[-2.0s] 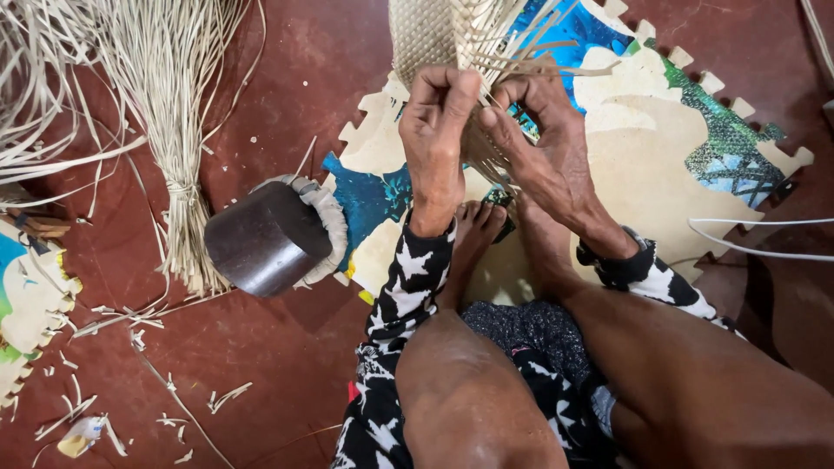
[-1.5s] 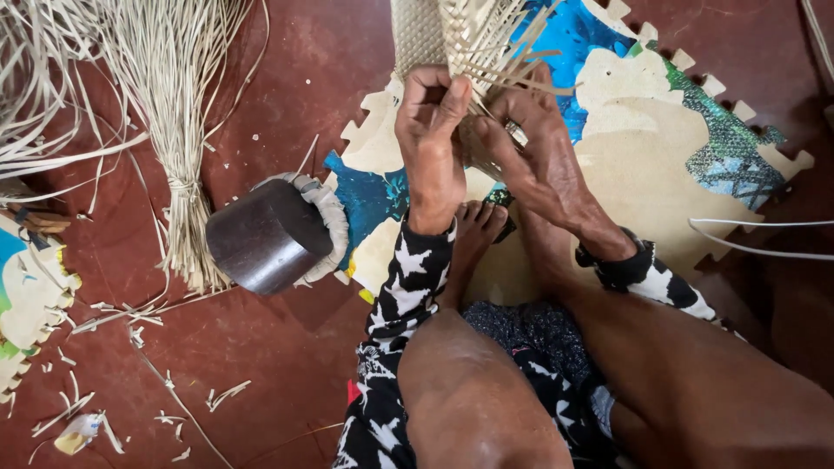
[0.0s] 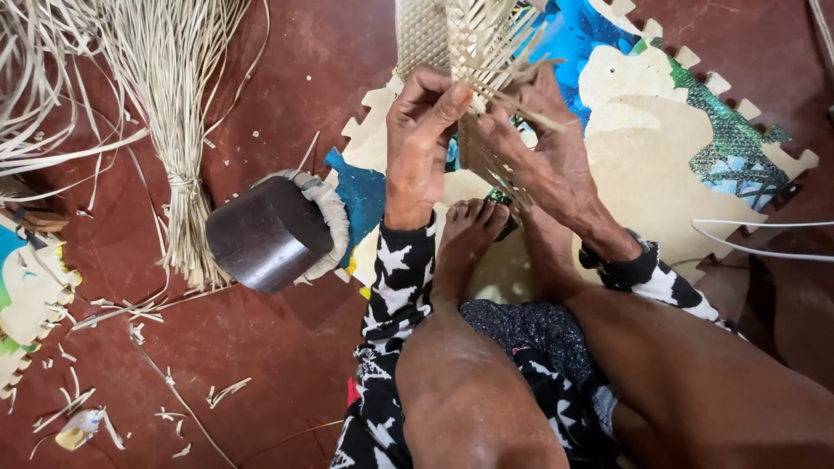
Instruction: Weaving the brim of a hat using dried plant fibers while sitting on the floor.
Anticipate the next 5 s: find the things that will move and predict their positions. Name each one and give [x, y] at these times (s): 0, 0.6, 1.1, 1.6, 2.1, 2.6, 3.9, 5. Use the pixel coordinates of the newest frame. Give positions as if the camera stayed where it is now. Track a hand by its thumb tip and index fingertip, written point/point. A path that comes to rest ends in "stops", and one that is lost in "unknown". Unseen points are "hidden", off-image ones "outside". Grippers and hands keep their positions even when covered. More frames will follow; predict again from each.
partly woven straw hat: [469, 63] [456, 51] [428, 42] [496, 51] [508, 73] [462, 50] [460, 52] [454, 56]
left hand: [466, 91]/[458, 100] [416, 81]/[418, 81] [358, 47]/[361, 50] [487, 105]/[493, 120] [501, 125]/[501, 134] [450, 108]/[457, 108] [442, 106]/[452, 120] [451, 107]/[457, 103]
right hand: [486, 112]/[479, 119] [475, 140]/[487, 153] [559, 80]/[554, 89] [532, 209]/[535, 195] [509, 208]/[530, 176] [466, 110]/[464, 103] [461, 129]/[488, 109] [480, 113]/[486, 113]

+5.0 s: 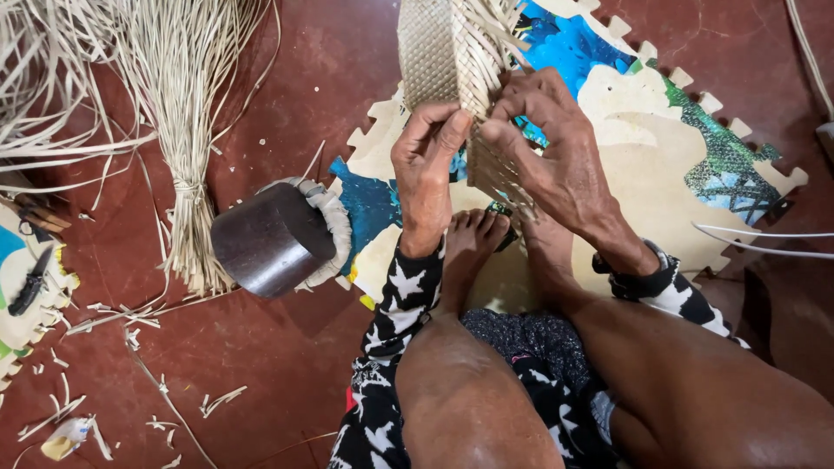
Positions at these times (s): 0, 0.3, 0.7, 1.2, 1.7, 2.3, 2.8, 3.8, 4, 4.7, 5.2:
left hand: [462, 119]/[467, 115] [482, 124]/[471, 117] [473, 115]/[467, 118] [445, 94]/[437, 137] [455, 107]/[447, 136] [460, 111]/[459, 119] [436, 97]/[444, 119] [467, 108]/[468, 106] [474, 111]/[473, 109] [480, 118]/[476, 127] [472, 112]/[471, 116]
right hand: [490, 125]/[495, 125] [484, 129]/[499, 135] [480, 141]/[499, 154] [479, 143]/[491, 141] [481, 139]/[485, 134] [473, 143]/[494, 155] [477, 152]/[493, 158] [491, 128]/[500, 118] [495, 123]/[504, 115] [485, 135]/[510, 138] [481, 142]/[474, 116]

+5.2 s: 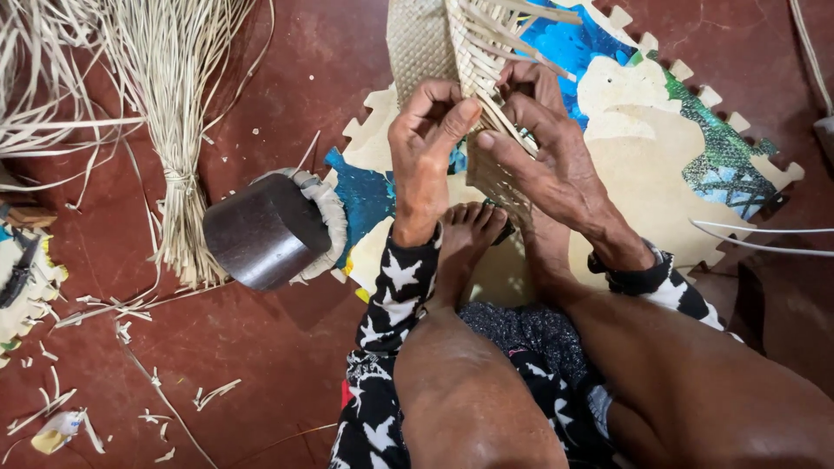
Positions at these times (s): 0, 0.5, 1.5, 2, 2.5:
left hand: [473, 103]/[471, 106] [449, 97]/[451, 127] [474, 118]/[469, 121] stops
right hand: [482, 134]/[474, 107] [490, 131]/[497, 129] [496, 127]/[502, 130] [492, 133]/[500, 124] [482, 134]/[504, 137]

